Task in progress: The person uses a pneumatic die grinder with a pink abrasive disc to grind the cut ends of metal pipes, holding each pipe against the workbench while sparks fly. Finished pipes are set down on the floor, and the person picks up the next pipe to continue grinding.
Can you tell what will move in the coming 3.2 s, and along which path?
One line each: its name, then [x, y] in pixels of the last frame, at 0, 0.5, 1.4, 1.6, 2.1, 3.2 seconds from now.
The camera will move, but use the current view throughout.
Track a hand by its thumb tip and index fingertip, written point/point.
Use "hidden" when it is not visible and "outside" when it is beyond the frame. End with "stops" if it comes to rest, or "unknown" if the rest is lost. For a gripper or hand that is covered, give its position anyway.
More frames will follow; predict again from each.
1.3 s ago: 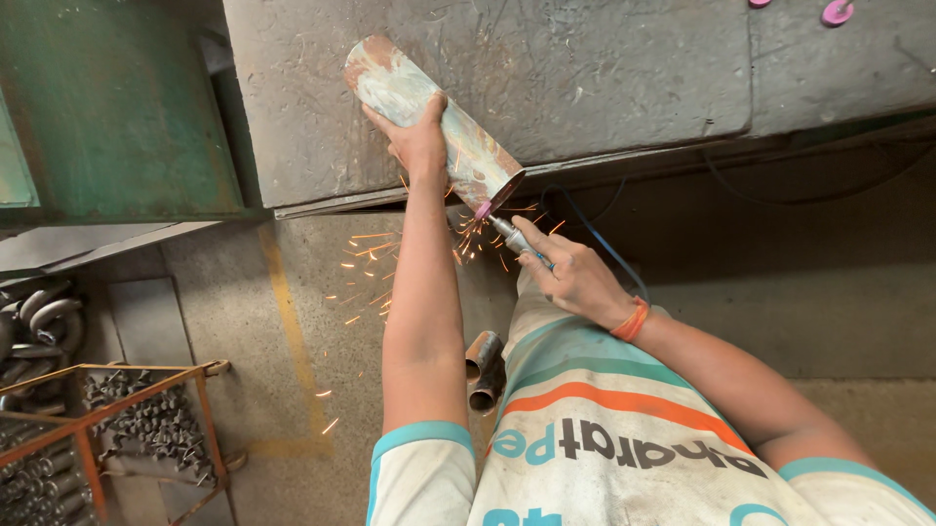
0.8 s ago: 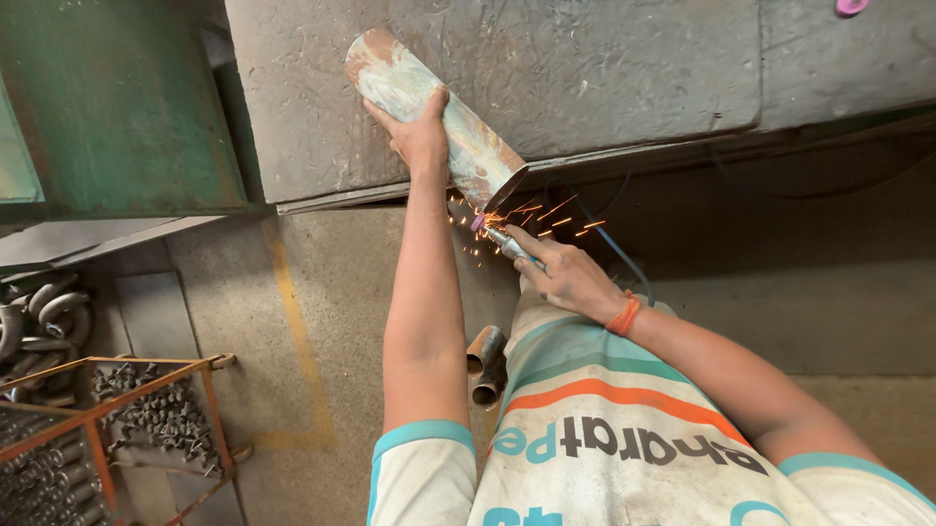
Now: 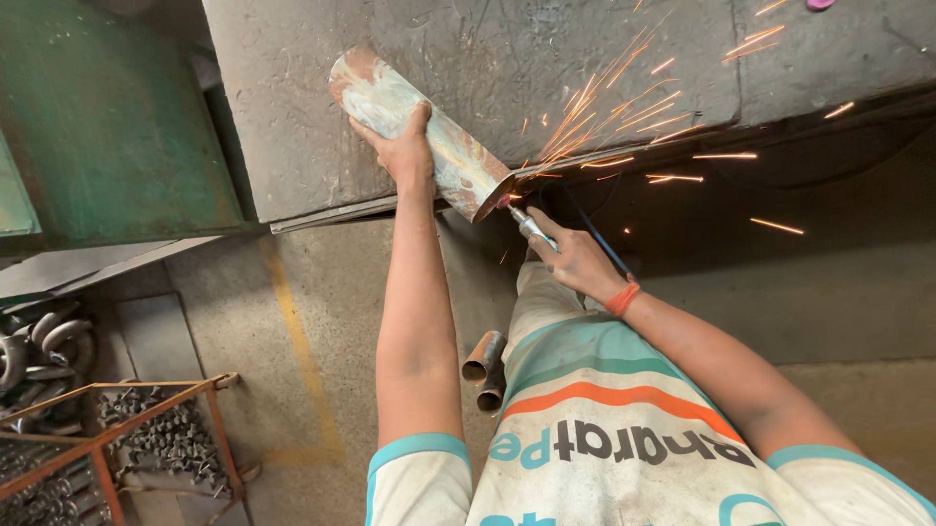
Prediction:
rusty metal pipe: [420, 134] [419, 133] [417, 130] [417, 134] [421, 129] [399, 136]
pneumatic die grinder with pink disc: [535, 232] [548, 217] [541, 213] [531, 220] [510, 251] hidden
left hand: [426, 109]/[347, 116] [424, 110]/[348, 119] [426, 106]/[344, 117] [428, 104]/[341, 116] [433, 101]/[343, 113] [465, 197]/[423, 162]
right hand: [534, 238]/[532, 206] [548, 224]/[549, 191] [543, 223]/[543, 182] [534, 238]/[531, 192] [526, 271]/[518, 233] unknown

